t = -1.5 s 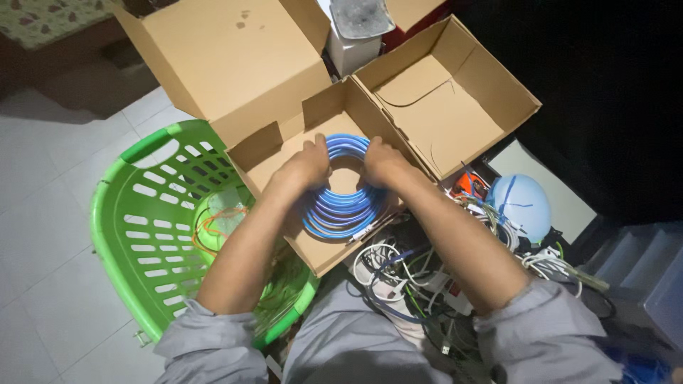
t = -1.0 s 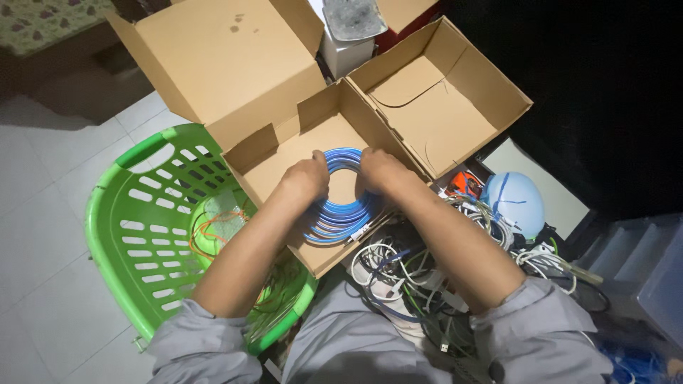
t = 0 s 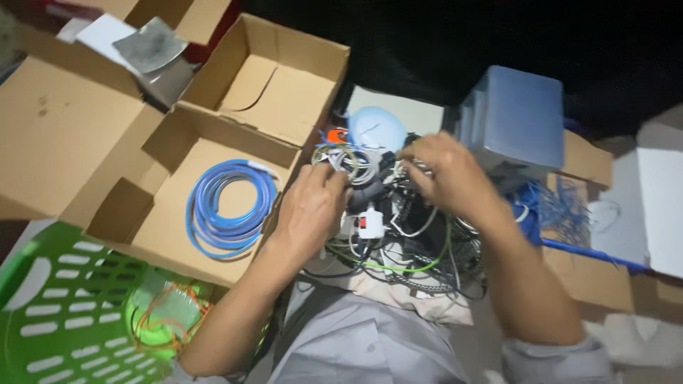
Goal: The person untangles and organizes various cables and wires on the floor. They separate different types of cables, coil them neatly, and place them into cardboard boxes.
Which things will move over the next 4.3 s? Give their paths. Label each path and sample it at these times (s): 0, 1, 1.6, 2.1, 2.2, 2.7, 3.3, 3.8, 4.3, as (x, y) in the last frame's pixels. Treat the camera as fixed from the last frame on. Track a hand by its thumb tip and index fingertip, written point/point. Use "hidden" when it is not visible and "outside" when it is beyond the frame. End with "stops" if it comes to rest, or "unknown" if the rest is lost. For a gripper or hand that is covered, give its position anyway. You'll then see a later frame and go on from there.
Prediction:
small olive-gray coiled cable: (411, 171) (445, 221) (438, 219) (423, 215) (422, 214) (418, 210) (434, 204) (435, 189) (487, 158)
blue twist tie: hidden (475, 207) (457, 213) (443, 227) (445, 229) (435, 230) (438, 231) (438, 224) (481, 202)
left hand: (348, 194)/(342, 177) (420, 226)/(427, 224) (422, 223)/(420, 205) (428, 220)/(440, 215) (427, 222)/(437, 219) (427, 230)/(431, 230) (431, 223)/(434, 221) (438, 210)/(440, 207) (483, 186)/(482, 178)
right hand: (406, 167)/(402, 157) (467, 232)/(476, 208) (459, 230)/(466, 218) (433, 240)/(435, 233) (436, 241)/(438, 229) (436, 241)/(435, 238) (445, 238)/(443, 239) (440, 241)/(441, 228) (480, 205)/(482, 197)

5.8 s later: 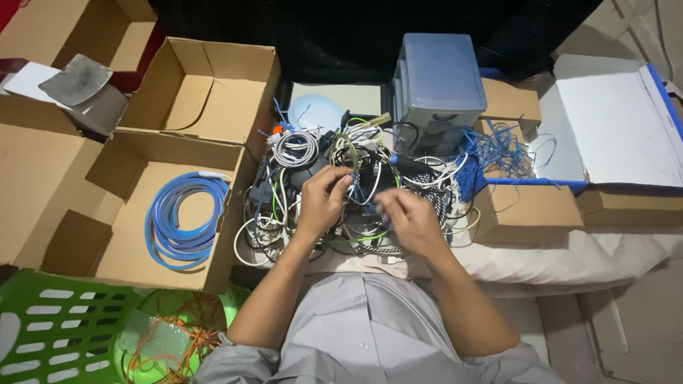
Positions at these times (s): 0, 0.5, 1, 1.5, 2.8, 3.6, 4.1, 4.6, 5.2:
blue twist tie: (360, 189) (355, 180) (357, 178) (358, 176) (359, 176) (360, 177) (361, 181) (365, 176) (367, 188)
left hand: (349, 178)/(351, 172) (350, 176)/(350, 168) (349, 179)/(355, 167) (352, 178)/(354, 168) (354, 179)/(356, 167) (354, 178)/(355, 167) (354, 178)/(355, 167) (356, 179)/(356, 167) (361, 186)/(363, 171)
right hand: (384, 199)/(377, 201) (359, 202)/(358, 191) (356, 193)/(365, 181) (367, 184)/(373, 177) (363, 182)/(366, 180) (358, 194)/(367, 181) (364, 197)/(366, 197) (378, 183)/(382, 181) (373, 186)/(380, 184)

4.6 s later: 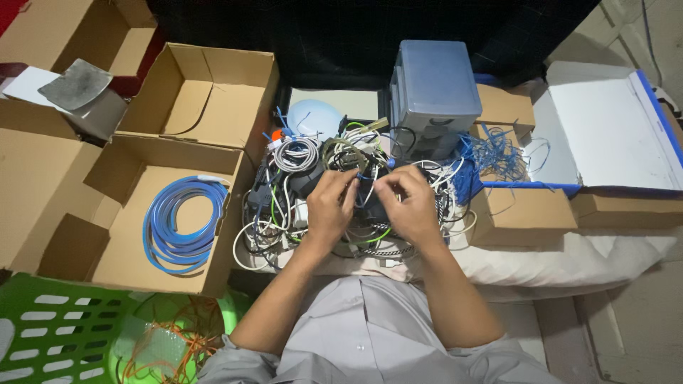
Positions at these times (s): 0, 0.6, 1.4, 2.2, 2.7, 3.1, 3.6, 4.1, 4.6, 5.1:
blue twist tie: (364, 178) (366, 190) (369, 203) (366, 190) (374, 198) (361, 184) (359, 178) (368, 188) (360, 183) (360, 183)
left hand: (355, 181)/(355, 169) (360, 187)/(362, 173) (360, 191)/(363, 173) (355, 185)/(356, 167) (358, 185)/(358, 168) (349, 181)/(351, 171) (354, 184)/(354, 170) (356, 195)/(366, 175) (356, 186)/(356, 168) (352, 183)/(351, 167)
right hand: (377, 185)/(381, 183) (372, 188)/(379, 186) (374, 193)/(369, 191) (383, 195)/(368, 196) (367, 192)/(366, 190) (371, 195)/(371, 192) (369, 191)/(374, 170) (376, 186)/(370, 186) (362, 191)/(363, 185) (369, 196)/(369, 193)

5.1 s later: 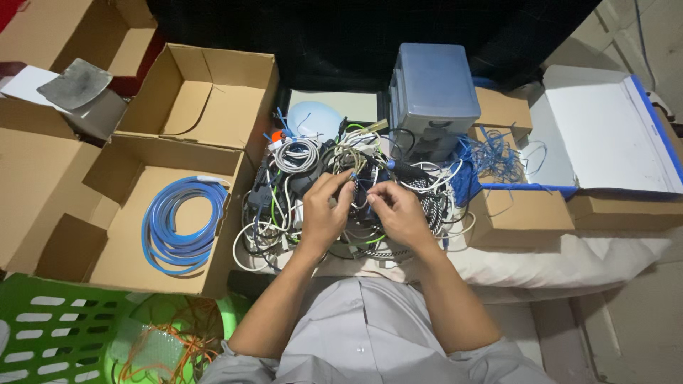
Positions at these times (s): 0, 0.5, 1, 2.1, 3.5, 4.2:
small olive-gray coiled cable: (345, 161) (349, 163) (353, 166) (356, 169) (360, 168) (353, 163)
blue twist tie: (360, 185) (364, 182) (369, 188) (373, 189) (364, 184) (357, 179)
left hand: (352, 185)/(351, 169) (359, 188)/(358, 171) (362, 200)/(366, 176) (361, 203)/(366, 186) (358, 188)/(357, 179) (346, 182)/(348, 175)
right hand: (369, 197)/(368, 195) (374, 186)/(377, 179) (373, 187)/(376, 186) (382, 192)/(383, 185) (368, 189)/(365, 193) (376, 187)/(378, 180)

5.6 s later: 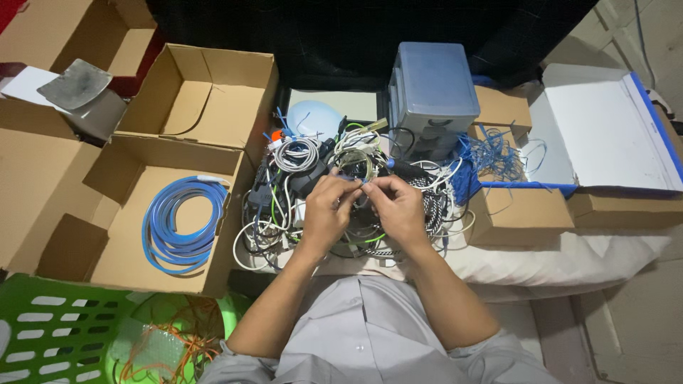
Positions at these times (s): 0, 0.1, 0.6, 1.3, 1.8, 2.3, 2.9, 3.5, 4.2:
right hand: (367, 186)/(367, 190) (370, 187)/(369, 192) (368, 191)/(372, 175) (431, 181)/(406, 175) (367, 191)/(368, 183) (369, 192)/(370, 194) (456, 187)/(435, 193) (369, 188)/(368, 191) (452, 201)/(434, 210)

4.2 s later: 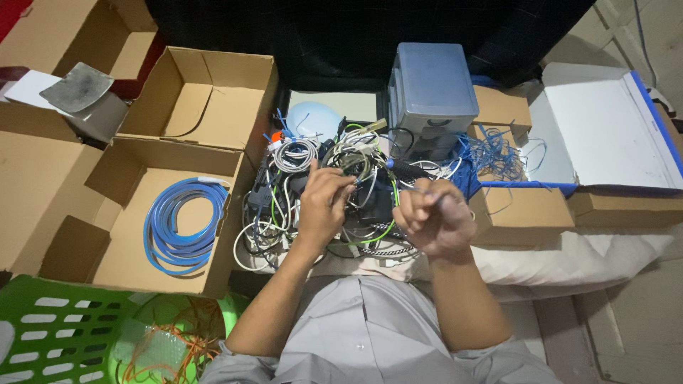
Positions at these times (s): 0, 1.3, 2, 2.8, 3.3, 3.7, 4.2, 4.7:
small olive-gray coiled cable: (347, 166) (351, 169) (348, 167) (350, 167) (345, 167) (346, 168) (358, 157) (381, 168)
blue twist tie: (356, 185) (365, 189) (360, 184) (361, 184) (371, 184) (467, 167) hidden hidden
left hand: (351, 188)/(352, 180) (354, 193)/(358, 184) (351, 188)/(349, 183) (356, 193)/(356, 185) (350, 190)/(352, 182) (338, 182)/(339, 176) (335, 161)/(338, 153) (360, 171)/(361, 158)
right hand: (450, 201)/(432, 210) (379, 197)/(378, 202) (373, 192)/(375, 190) (366, 192)/(369, 179) (389, 185)/(388, 183) (481, 161)/(482, 162) (519, 140)/(533, 126) (402, 173)/(397, 159)

